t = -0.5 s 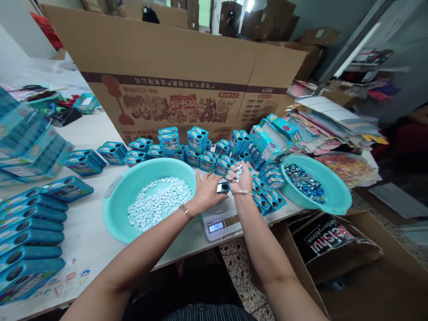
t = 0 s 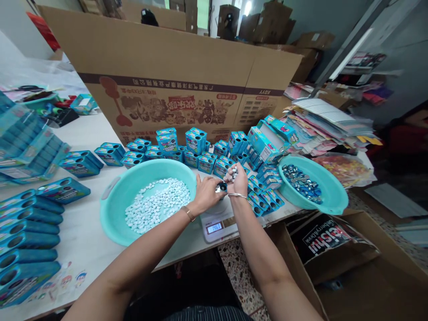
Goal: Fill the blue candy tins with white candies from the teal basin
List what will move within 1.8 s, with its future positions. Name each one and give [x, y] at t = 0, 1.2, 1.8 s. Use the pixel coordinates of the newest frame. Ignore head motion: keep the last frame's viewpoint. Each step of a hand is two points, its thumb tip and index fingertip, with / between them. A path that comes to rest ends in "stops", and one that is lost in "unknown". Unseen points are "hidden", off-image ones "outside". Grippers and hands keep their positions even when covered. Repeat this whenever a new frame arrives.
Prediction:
handful of white candies: [233, 174] [262, 187] [267, 192]
left hand: [224, 191]/[224, 184] [210, 196]/[212, 189] [221, 188]/[224, 190]
right hand: [237, 159]/[235, 169] [261, 177]/[264, 183] [267, 182]/[270, 188]

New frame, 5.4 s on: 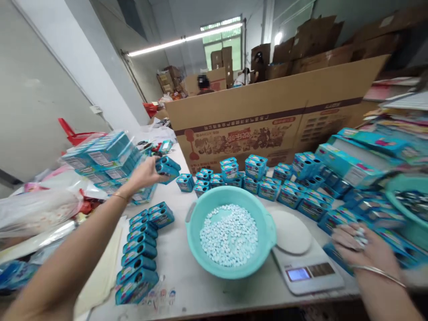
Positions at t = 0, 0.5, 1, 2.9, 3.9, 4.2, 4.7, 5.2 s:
blue candy tin: hidden [305, 218] [306, 228] [313, 203] [296, 216] [293, 222] [297, 224] [297, 224]
blue candy tin: hidden [299, 230] [296, 268] [260, 276] stops
handful of white candies: [360, 236] [427, 271] [403, 261] [318, 210] [371, 221] [395, 226] [407, 248] [398, 245]
right hand: [345, 225]/[360, 231] [416, 253]/[426, 265] [392, 242]/[407, 254] [321, 201]/[323, 204] unknown

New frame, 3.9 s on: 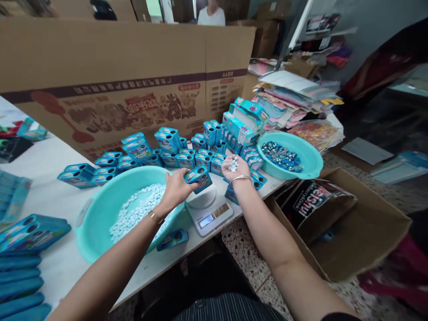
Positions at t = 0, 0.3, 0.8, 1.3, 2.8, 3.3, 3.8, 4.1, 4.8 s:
blue candy tin: [199, 179] [200, 185] [198, 186] [198, 186] [139, 186] [199, 184] [195, 187] [195, 187] [200, 181]
handful of white candies: [244, 168] [253, 167] [256, 180] [253, 179] hidden [255, 180] [252, 179] [246, 176] [209, 163]
left hand: [199, 182]/[194, 174] [202, 190]/[193, 175] [167, 206]/[144, 181] [190, 196]/[181, 172] [144, 189]/[143, 181] [202, 192]/[194, 170] [185, 188]/[148, 151] [195, 190]/[177, 160] [206, 182]/[205, 176]

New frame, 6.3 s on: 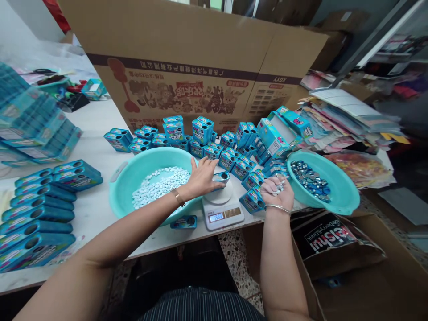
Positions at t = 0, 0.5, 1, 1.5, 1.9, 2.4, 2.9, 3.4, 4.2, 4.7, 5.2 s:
blue candy tin: [221, 180] [222, 179] [98, 144] [75, 179] [80, 185] stops
blue candy tin: [183, 222] [183, 222] [183, 222] [183, 222] [183, 222] [213, 211] [220, 185] [220, 185] [224, 183] stops
handful of white candies: [279, 186] [275, 189] [265, 188] [255, 187] [254, 192] [275, 202] [283, 203] [272, 193] [244, 171] [239, 171] [245, 170]
left hand: [224, 185]/[220, 161] [225, 185]/[224, 173] [107, 160]/[100, 152] [76, 188]/[77, 170] [188, 237]/[190, 203] [211, 220]/[207, 208] [224, 190]/[217, 148] [191, 191]/[171, 155] [228, 193]/[226, 177] [228, 187]/[227, 179] [226, 188]/[224, 173]

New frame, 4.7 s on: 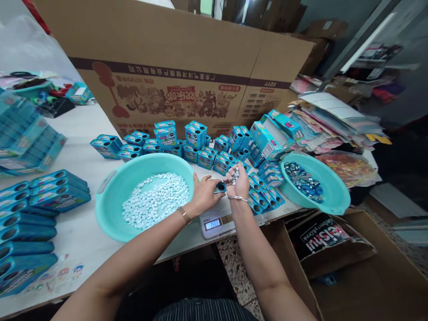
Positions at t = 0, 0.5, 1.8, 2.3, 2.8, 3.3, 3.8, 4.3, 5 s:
blue candy tin: [220, 188] [220, 189] [220, 188] [223, 187] [223, 187] [223, 186] [217, 192] [219, 189] [32, 204]
handful of white candies: [234, 176] [240, 174] [235, 175] [235, 175] [235, 175] [236, 179] [246, 181] [261, 185] [250, 191]
left hand: [224, 193]/[222, 184] [222, 194]/[220, 178] [223, 195]/[220, 179] [222, 191]/[227, 179] [221, 190]/[231, 178] [221, 190]/[225, 181] [215, 190]/[214, 174] [221, 197]/[221, 182] [58, 211]/[58, 203]

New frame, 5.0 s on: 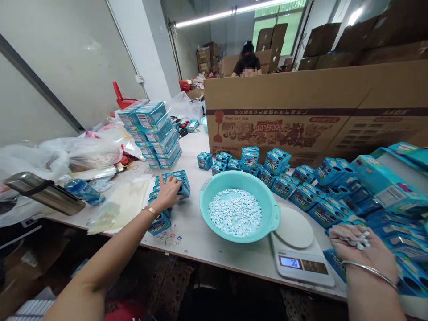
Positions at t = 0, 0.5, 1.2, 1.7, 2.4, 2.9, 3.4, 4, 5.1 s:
blue candy tin: [177, 185] [182, 189] [190, 194] stops
blue candy tin: [250, 152] [250, 152] [288, 156] [308, 220] [302, 220] [302, 220] [305, 219] [234, 185] [231, 197]
blue candy tin: [250, 159] [250, 159] [284, 166] [307, 230] [252, 269] [269, 258] [264, 250] stops
handful of white candies: [359, 241] [359, 242] [397, 266] outside [399, 262] [390, 259] [384, 258] [384, 263] [402, 268]
left hand: [182, 194]/[182, 189] [216, 170]/[216, 152] [284, 175]/[282, 151] [298, 235]/[307, 212] [248, 269]/[256, 246] [251, 256]/[270, 245] [306, 227]/[301, 212] [229, 192]/[231, 188] [224, 197]/[227, 196]
right hand: [353, 225]/[373, 236] [354, 228]/[367, 238] [399, 253]/[411, 270] outside [396, 247]/[408, 262] [384, 242]/[397, 257] [382, 244]/[391, 259] [375, 245]/[385, 257] [392, 254]/[406, 266]

